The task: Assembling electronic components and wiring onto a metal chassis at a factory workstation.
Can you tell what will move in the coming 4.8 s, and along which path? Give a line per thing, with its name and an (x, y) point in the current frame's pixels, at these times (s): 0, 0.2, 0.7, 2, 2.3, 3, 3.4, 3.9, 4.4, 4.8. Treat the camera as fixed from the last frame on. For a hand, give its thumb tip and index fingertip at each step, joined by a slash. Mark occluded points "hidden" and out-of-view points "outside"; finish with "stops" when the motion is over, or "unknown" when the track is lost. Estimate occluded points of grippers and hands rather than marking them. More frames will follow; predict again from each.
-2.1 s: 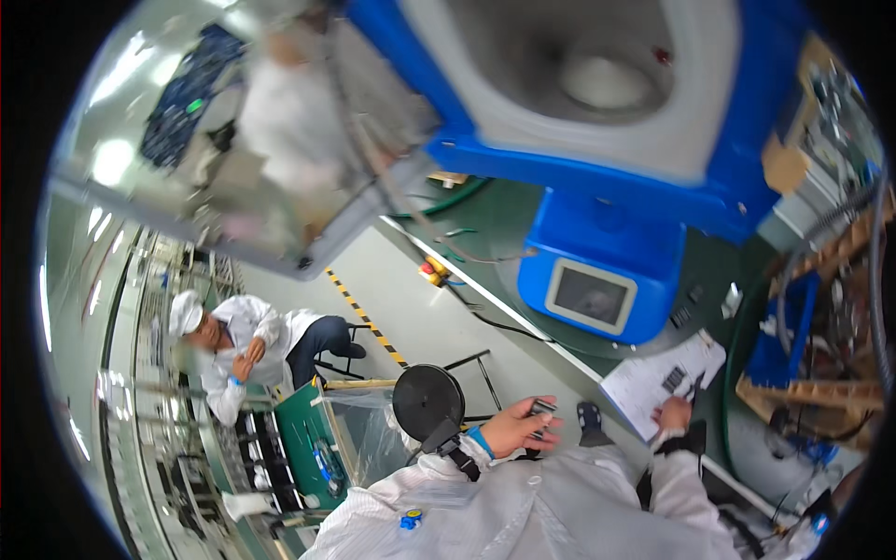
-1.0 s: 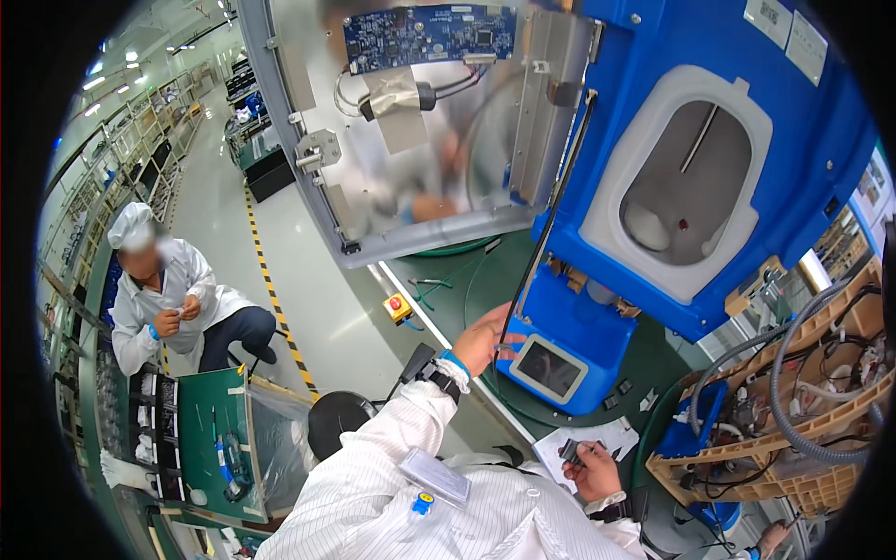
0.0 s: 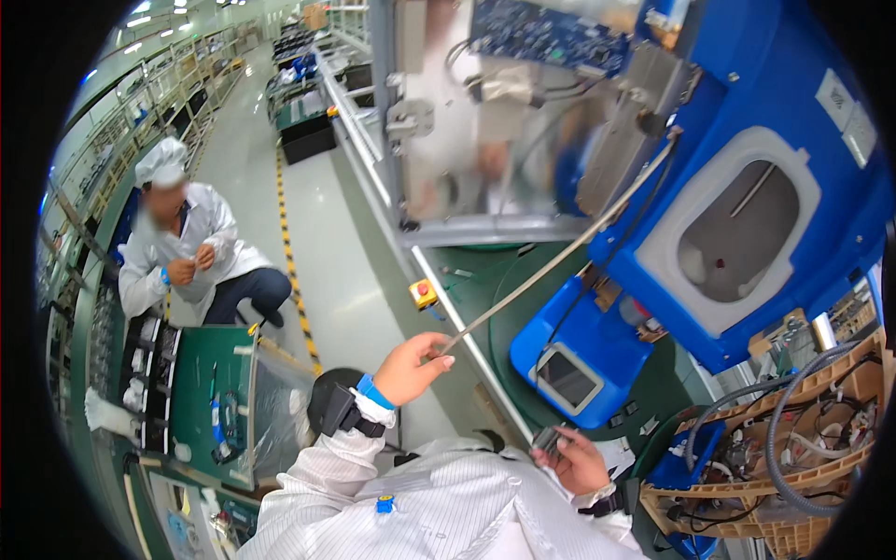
black clip-on ferrite core: (547, 444) (517, 402) (452, 413) (458, 431) (466, 436) (437, 399) (394, 246) outside outside outside
grey braided cable: (567, 252) (559, 289) (442, 349) (412, 390) (411, 405) (443, 356) outside hidden outside outside
left hand: (448, 360)/(451, 350) (452, 407)/(463, 400) (433, 417)/(447, 418) (448, 449)/(463, 440) (453, 458)/(464, 437) (435, 423)/(441, 398) (394, 281)/(393, 247) outside outside outside
right hand: (561, 441)/(550, 428) (528, 407)/(519, 391) (470, 440)/(456, 387) (444, 449)/(440, 410) (450, 458)/(446, 415) (451, 442)/(441, 353) (412, 339)/(412, 271) (584, 10)/(588, 4) outside outside

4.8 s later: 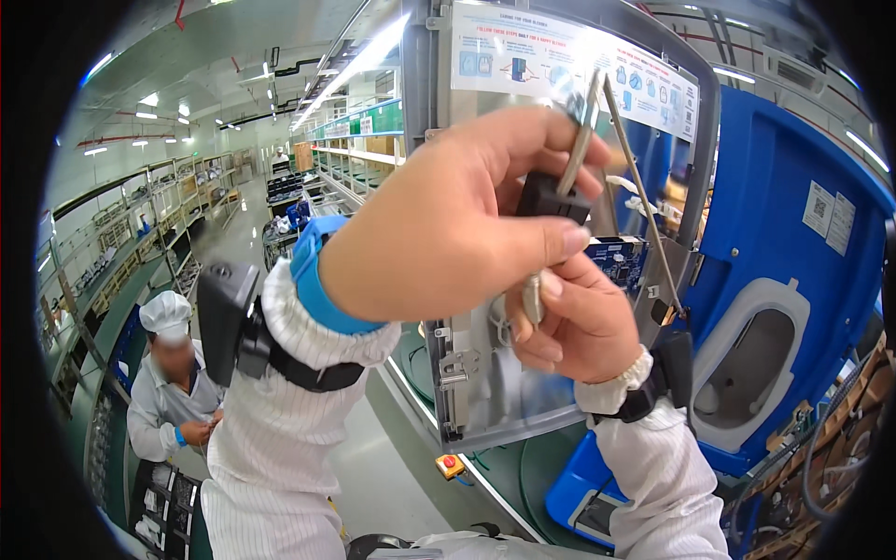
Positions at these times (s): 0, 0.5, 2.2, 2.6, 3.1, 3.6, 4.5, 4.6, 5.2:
black clip-on ferrite core: (554, 204) (540, 178) (616, 243) (623, 221) (620, 190) (665, 212) hidden hidden (655, 175)
grey braided cable: (612, 98) (655, 90) (671, 118) (686, 114) (672, 107) (669, 95) (677, 117) (677, 117) (662, 112)
hinged metal door panel with circuit board: (588, 245) (588, 245) (588, 245) (588, 245) (588, 245) (588, 245) (588, 245) (588, 245) (532, 253)
left hand: (574, 232)/(589, 145) (576, 192)/(595, 132) (640, 172)/(629, 139) (687, 175)/(650, 116) (656, 144)/(635, 133) (696, 178)/(696, 155) (646, 158)/(634, 123) (643, 167)/(629, 113) (453, 443)/(455, 427)
right hand: (549, 272)/(521, 257) (545, 260)/(516, 245) (626, 267)/(599, 250) (630, 260)/(607, 226) (625, 246)/(631, 213) (632, 245)/(636, 214) (645, 228)/(647, 195) stops

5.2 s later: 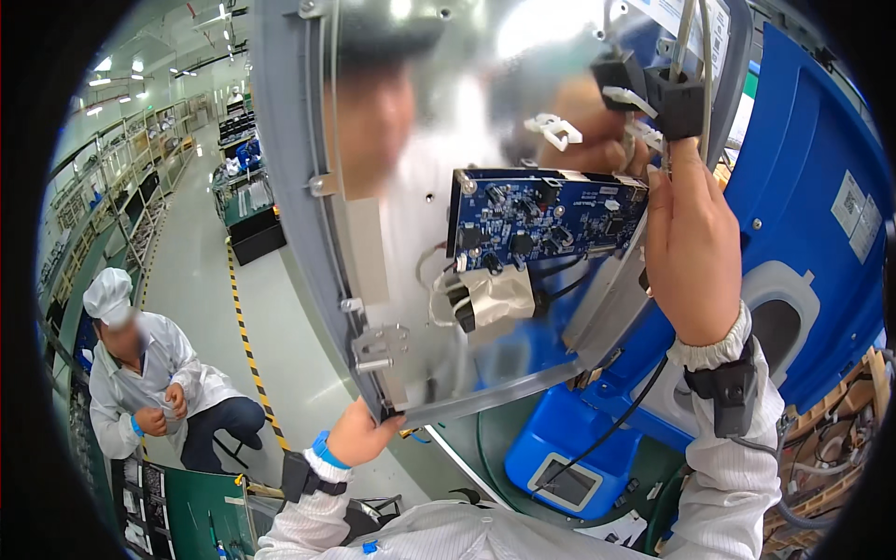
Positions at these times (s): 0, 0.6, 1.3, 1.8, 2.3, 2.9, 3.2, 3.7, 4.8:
black clip-on ferrite core: (682, 108) (691, 97) (684, 136) (691, 123) (688, 123) (681, 132) (668, 130) (634, 115) (627, 110)
grey braided cable: (703, 28) (717, 8) (720, 8) (737, 9) (740, 11) (728, 24) (719, 8) outside (718, 39)
hinged metal door panel with circuit board: (490, 189) (500, 207) (486, 200) (464, 198) (445, 194) (434, 199) (439, 182) (505, 176) (505, 176)
left hand: (398, 422)/(399, 403) (413, 468)/(417, 446) (410, 463)/(411, 432) (410, 461)/(415, 439) (404, 461)/(411, 448) (402, 459)/(409, 446) (408, 467)/(408, 440) unknown
right hand: (665, 176)/(668, 128) (661, 166)/(667, 141) (654, 167)/(665, 179) (660, 155)/(666, 176) (659, 153)/(657, 172) (645, 165)/(647, 175) (636, 159)/(634, 167) (613, 156)/(620, 160) (608, 148)/(623, 165)

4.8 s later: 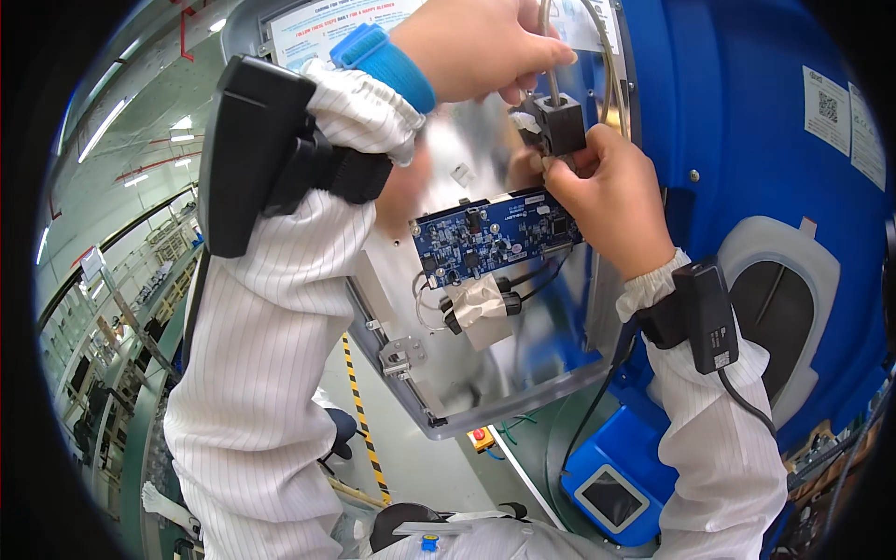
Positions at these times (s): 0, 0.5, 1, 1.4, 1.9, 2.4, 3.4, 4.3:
black clip-on ferrite core: (560, 123) (563, 122) (565, 124) (561, 128) (563, 124) (562, 127) (578, 150) (575, 166)
grey braided cable: (595, 21) (605, 41) (560, 38) outside (564, 11) (560, 25) (696, 44) (544, 182)
left hand: (579, 53)/(555, 62) (585, 68)/(561, 77) (591, 36)/(590, 1) (578, 49)/(578, 29) (560, 81)/(567, 70) (560, 89)/(570, 66) (515, 27)/outside (568, 31)/(614, 13)
right hand: (545, 161)/(578, 170) (543, 161)/(576, 169) (547, 164)/(568, 156) (556, 168)/(576, 143) (561, 164)/(575, 142) (559, 164)/(579, 161) (587, 235)/(603, 194) (626, 243)/(604, 261)

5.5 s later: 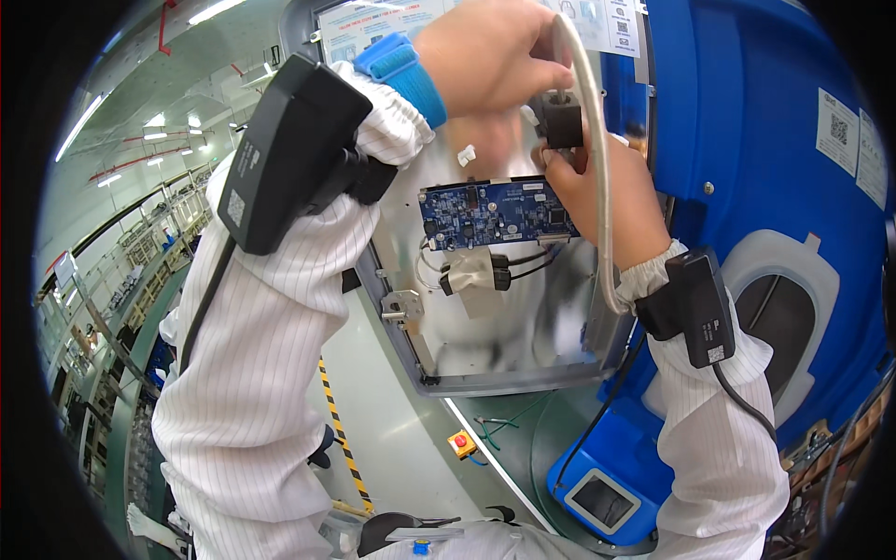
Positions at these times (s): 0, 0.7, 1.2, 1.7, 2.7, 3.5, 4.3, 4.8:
grey braided cable: (585, 77) (572, 72) (511, 103) (470, 100) (471, 99) (456, 140) (466, 150) (466, 128)
left hand: (562, 78)/(553, 64) (551, 87)/(537, 79) (522, 37)/(504, 45) (483, 44)/(481, 48) (561, 73)/(527, 80) (500, 59)/(513, 61) (497, 72)/(513, 74) (558, 84)/(540, 84)

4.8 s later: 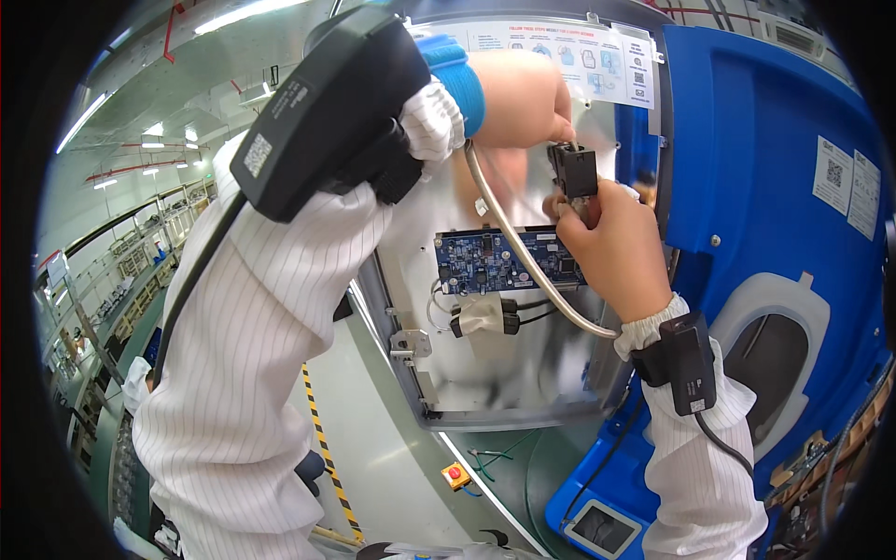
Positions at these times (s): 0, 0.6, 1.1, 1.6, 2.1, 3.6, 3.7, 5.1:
grey braided cable: (477, 175) (448, 178) (428, 194) (430, 179) (439, 181) (477, 215) (481, 215) (486, 243)
left hand: (571, 137)/(553, 134) (568, 138)/(544, 132) (557, 137)/(532, 132) (553, 141)/(529, 144) (543, 136)/(533, 126) (496, 135)/(511, 131) (493, 138)/(511, 133) (523, 150)/(520, 146)

